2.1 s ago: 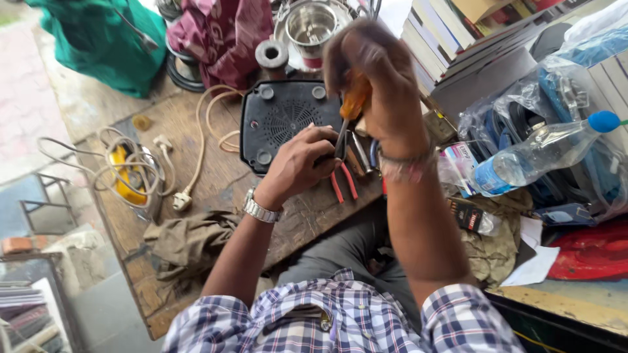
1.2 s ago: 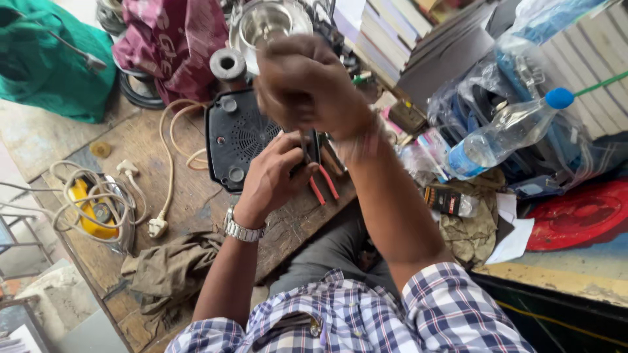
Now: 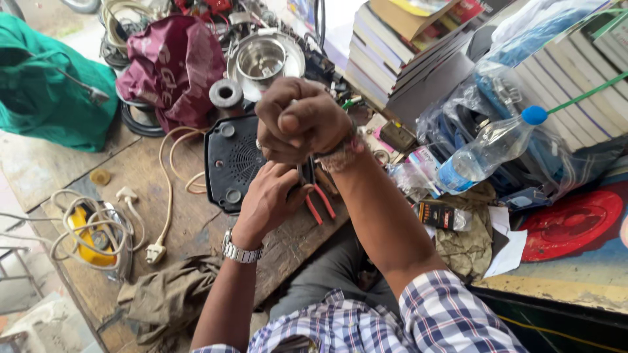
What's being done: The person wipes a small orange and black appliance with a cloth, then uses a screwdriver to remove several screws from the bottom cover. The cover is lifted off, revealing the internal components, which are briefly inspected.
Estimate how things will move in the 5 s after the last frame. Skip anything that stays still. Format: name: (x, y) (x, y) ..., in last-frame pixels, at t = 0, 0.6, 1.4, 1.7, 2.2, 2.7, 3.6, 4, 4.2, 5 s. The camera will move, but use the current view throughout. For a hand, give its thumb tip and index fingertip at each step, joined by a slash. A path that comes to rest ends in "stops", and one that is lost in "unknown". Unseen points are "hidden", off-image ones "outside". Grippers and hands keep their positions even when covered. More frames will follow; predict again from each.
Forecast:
orange-handled screwdriver: (301, 169) (299, 144) (291, 156) (296, 141) (286, 147) (283, 147) (302, 148) (295, 154) (300, 155) (295, 145)
left hand: (312, 190)/(295, 184) (311, 192)/(297, 185) (309, 191)/(297, 181) (309, 190)/(294, 182) (308, 190)/(298, 181) (308, 189)/(303, 177) (310, 187)/(293, 183) (310, 191)/(298, 180) (313, 202)/(297, 177) (311, 203)/(297, 179)
right hand: (286, 117)/(297, 141) (290, 104)/(280, 129) (275, 115)/(261, 117) (280, 107)/(267, 124) (267, 113)/(251, 132) (262, 116)/(252, 133) (284, 117)/(285, 139) (265, 105)/(267, 122) (282, 119)/(279, 137) (283, 95)/(278, 114)

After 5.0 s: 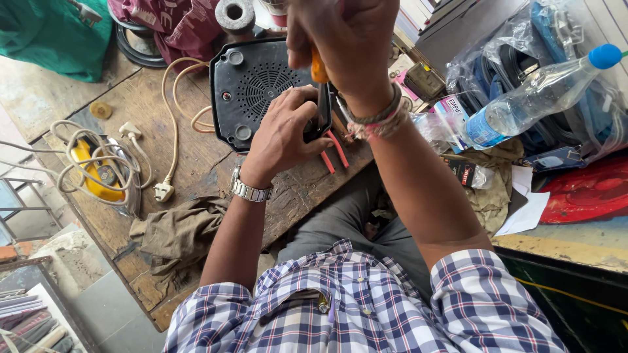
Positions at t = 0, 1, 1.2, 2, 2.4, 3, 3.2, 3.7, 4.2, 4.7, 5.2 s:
orange-handled screwdriver: (319, 69) (323, 54) (314, 70) (314, 57) (333, 62) (402, 74) (390, 83) (372, 106) (384, 106) (381, 118) (388, 121)
left hand: (327, 146)/(315, 117) (326, 144)/(312, 119) (327, 144)/(316, 115) (316, 134)/(311, 123) (317, 132)/(311, 124) (244, 159)/(233, 124) (241, 154)/(234, 131) (238, 155)/(230, 134) stops
right hand: outside/(300, 27) outside/(289, 11) (291, 4)/(288, 30) outside outside/(327, 20) (474, 0)/(432, 19) (377, 23)/(368, 30) (324, 116)/(323, 109) (330, 111)/(336, 107) (329, 130)/(327, 122) (330, 127)/(328, 120)

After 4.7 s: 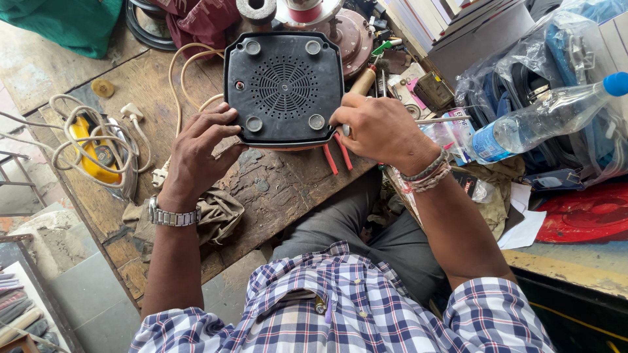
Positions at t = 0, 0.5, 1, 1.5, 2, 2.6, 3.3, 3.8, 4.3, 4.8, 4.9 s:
orange-handled screwdriver: (392, 125) (399, 128) (399, 128) (423, 97) (383, 87) (347, 72) (376, 59) (367, 60) (358, 75) stops
orange and black appliance: (284, 88) (284, 88) (284, 88) (279, 100) (280, 101) (280, 94) stops
left hand: (245, 149)/(238, 130) (246, 148)/(238, 130) (247, 151)/(238, 133) (345, 139)/(335, 135) (339, 121)/(346, 103) (339, 121)/(343, 109) (329, 152)/(338, 108) (333, 133)/(333, 120) stops
right hand: (339, 131)/(338, 123) (340, 129)/(339, 122) (339, 122)/(340, 113) (391, 61)/(392, 63) (430, 11)/(397, 22) (358, 6)/(328, 19) outside/(374, 41) outside/(354, 43) outside/(377, 27) (375, 36)/(364, 71) (368, 27)/(352, 62)

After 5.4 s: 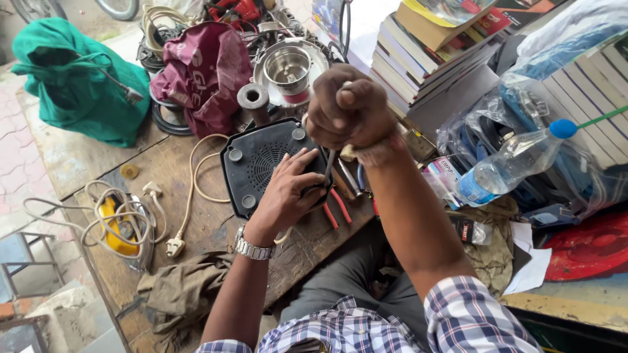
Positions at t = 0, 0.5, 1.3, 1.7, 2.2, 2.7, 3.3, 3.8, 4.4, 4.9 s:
orange-handled screwdriver: (334, 145) (333, 144) (331, 145) (330, 134) (331, 127) (318, 130) (321, 135) (317, 143) stops
right hand: (347, 89)/(342, 121) (335, 90)/(335, 119) (326, 92)/(306, 104) (316, 88)/(298, 92) (317, 72)/(309, 82) (302, 85)/(304, 86) (304, 82)/(307, 79) (294, 95)/(294, 97) (298, 87)/(293, 94) (298, 102)/(287, 90)

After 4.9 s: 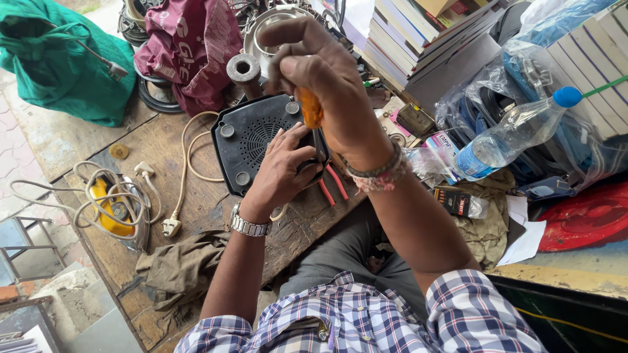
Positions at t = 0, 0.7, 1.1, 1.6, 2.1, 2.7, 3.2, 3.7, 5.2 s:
orange-handled screwdriver: (311, 110) (322, 122) (380, 186) (331, 186) (328, 199) (402, 172) (413, 140) (353, 110) (333, 91)
orange and black appliance: (265, 143) (265, 143) (265, 143) (265, 143) (270, 145) (270, 145) (271, 138) (269, 129) (271, 128)
left hand: (320, 171)/(320, 159) (320, 171)/(321, 160) (321, 172)/(320, 163) (320, 168)/(315, 161) (289, 202)/(285, 151) (243, 201)/(233, 191) (312, 186)/(296, 187) (316, 148)/(319, 135) (326, 171)/(322, 142)
right hand: (290, 67)/(278, 54) (324, 71)/(321, 71) (389, 163)/(383, 172) (317, 185)/(321, 184) (325, 213)/(324, 182) (389, 172)/(428, 139) (400, 145)/(477, 104) (330, 122)/(369, 64) (345, 25)/(327, 53)

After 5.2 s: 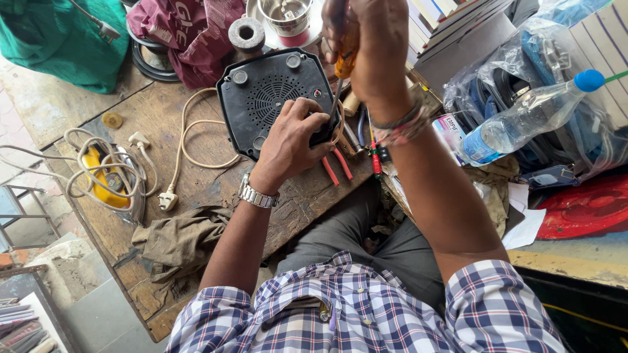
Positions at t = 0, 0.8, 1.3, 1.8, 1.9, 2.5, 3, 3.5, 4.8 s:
orange-handled screwdriver: (345, 61) (351, 74) (338, 73) (336, 68) (348, 60) (346, 53) (337, 63) (344, 79) (341, 89)
left hand: (330, 149)/(328, 119) (332, 153)/(322, 112) (335, 154)/(326, 104) (333, 154)/(325, 112) (333, 155)/(325, 112) (333, 151)/(324, 110) (331, 154)/(320, 109) (332, 152)/(320, 118) (331, 147)/(325, 111)
right hand: outside/(341, 18) (389, 40)/(386, 65) (342, 6)/(346, 43) (338, 13)/(339, 40) (349, 13)/(348, 49) (358, 2)/(338, 38) (333, 15)/(329, 54) (360, 9)/(351, 58) (341, 49)/(328, 40)

